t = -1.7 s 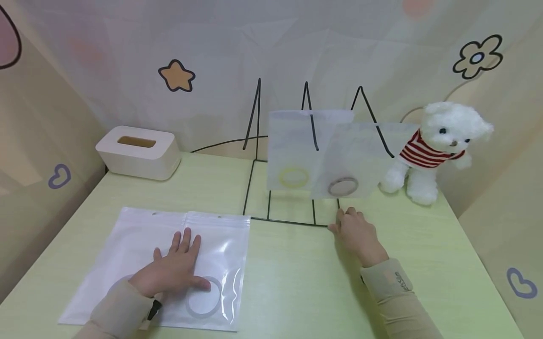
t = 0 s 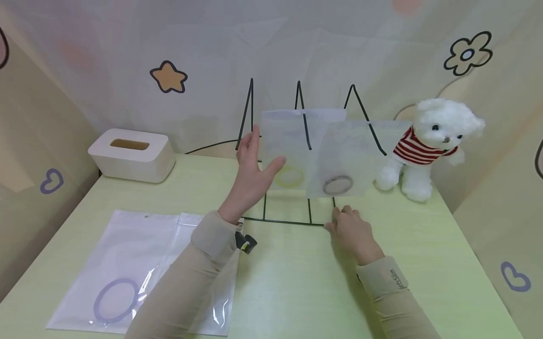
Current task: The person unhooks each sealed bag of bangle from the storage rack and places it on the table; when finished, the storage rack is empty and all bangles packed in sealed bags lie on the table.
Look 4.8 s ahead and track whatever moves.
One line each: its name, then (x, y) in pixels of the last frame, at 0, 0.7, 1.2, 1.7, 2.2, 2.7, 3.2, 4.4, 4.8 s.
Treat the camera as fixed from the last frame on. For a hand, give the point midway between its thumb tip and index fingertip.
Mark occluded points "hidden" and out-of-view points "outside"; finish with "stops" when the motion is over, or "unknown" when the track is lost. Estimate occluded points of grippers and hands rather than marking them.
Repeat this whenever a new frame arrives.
left hand: (273, 141) (277, 142) (278, 145) (277, 145) (278, 146) (279, 146) (279, 146) (291, 148) (292, 149)

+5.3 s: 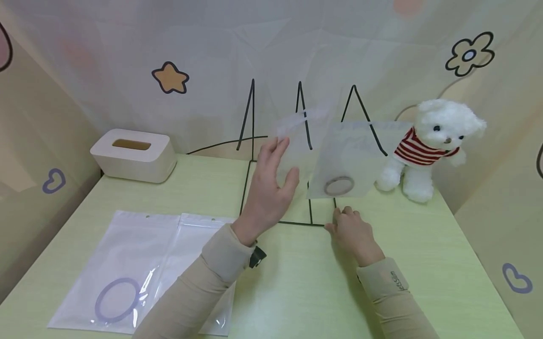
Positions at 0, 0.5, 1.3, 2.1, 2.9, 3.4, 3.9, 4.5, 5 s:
sealed bag with yellow-green bangle: (300, 158) (300, 162) (300, 166) (301, 174) (298, 182) (296, 213) (286, 245) (277, 266) (279, 275)
left hand: (293, 153) (297, 156) (296, 158) (290, 163) (289, 171) (278, 198) (260, 210) (262, 217) (265, 225)

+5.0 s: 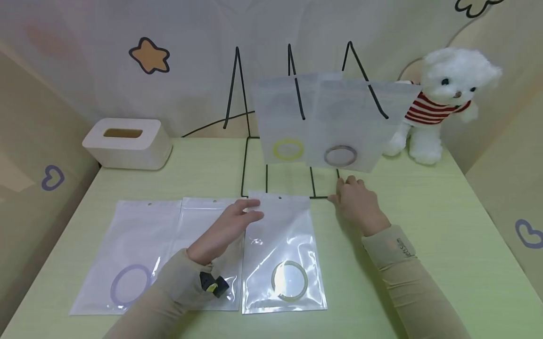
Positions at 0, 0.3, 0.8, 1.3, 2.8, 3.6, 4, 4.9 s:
left hand: (264, 205) (265, 207) (263, 213) (267, 232) (261, 193) (252, 179) stops
right hand: (334, 188) (334, 188) (333, 188) (333, 189) (333, 188) (334, 189) (334, 188) (363, 171)

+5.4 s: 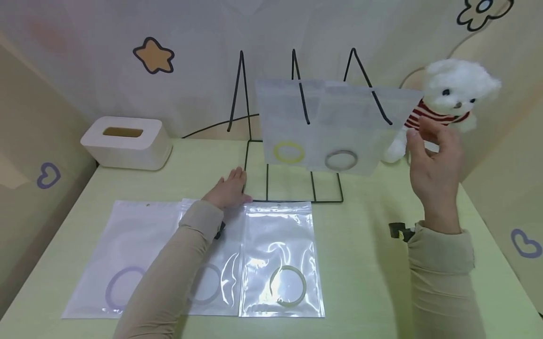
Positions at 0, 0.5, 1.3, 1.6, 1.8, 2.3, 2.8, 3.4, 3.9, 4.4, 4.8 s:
sealed bag with brown bangle: (358, 131) (359, 132) (359, 132) (358, 131) (356, 131) (361, 132) (365, 133) (372, 147) (379, 154) (386, 162) (390, 167)
right hand: (407, 128) (409, 115) (406, 111) (403, 114) (403, 114) (405, 115) (404, 116) (412, 117) (418, 122) (424, 127) (430, 133)

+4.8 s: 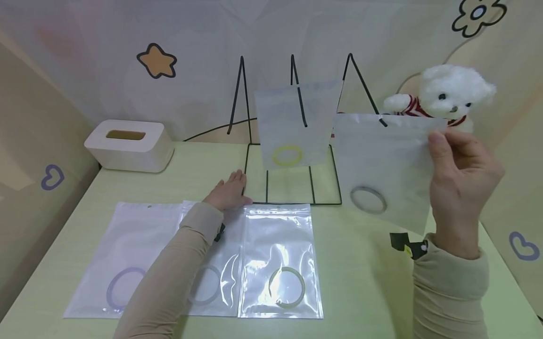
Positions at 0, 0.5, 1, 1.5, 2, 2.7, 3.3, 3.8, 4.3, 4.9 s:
sealed bag with brown bangle: (387, 169) (390, 179) (389, 186) (374, 206) (368, 205) (366, 216) (366, 226) (362, 237) (361, 242) (355, 257)
right hand: (425, 135) (433, 138) (434, 149) (418, 171) (405, 168) (401, 172) (397, 180) (390, 189) (384, 194) (374, 204)

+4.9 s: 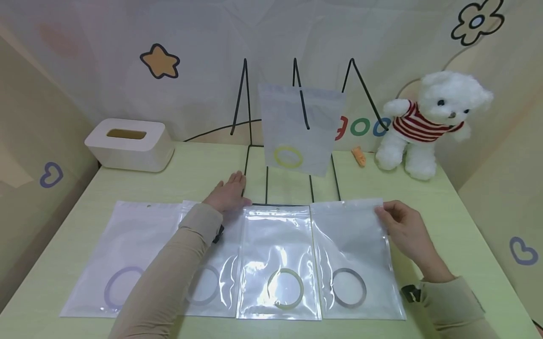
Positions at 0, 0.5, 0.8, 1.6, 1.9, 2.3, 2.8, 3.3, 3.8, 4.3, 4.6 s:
right hand: (373, 207) (372, 207) (372, 207) (368, 196) (358, 175) (347, 146) (336, 128) (332, 117) (333, 114) (330, 116) (330, 117)

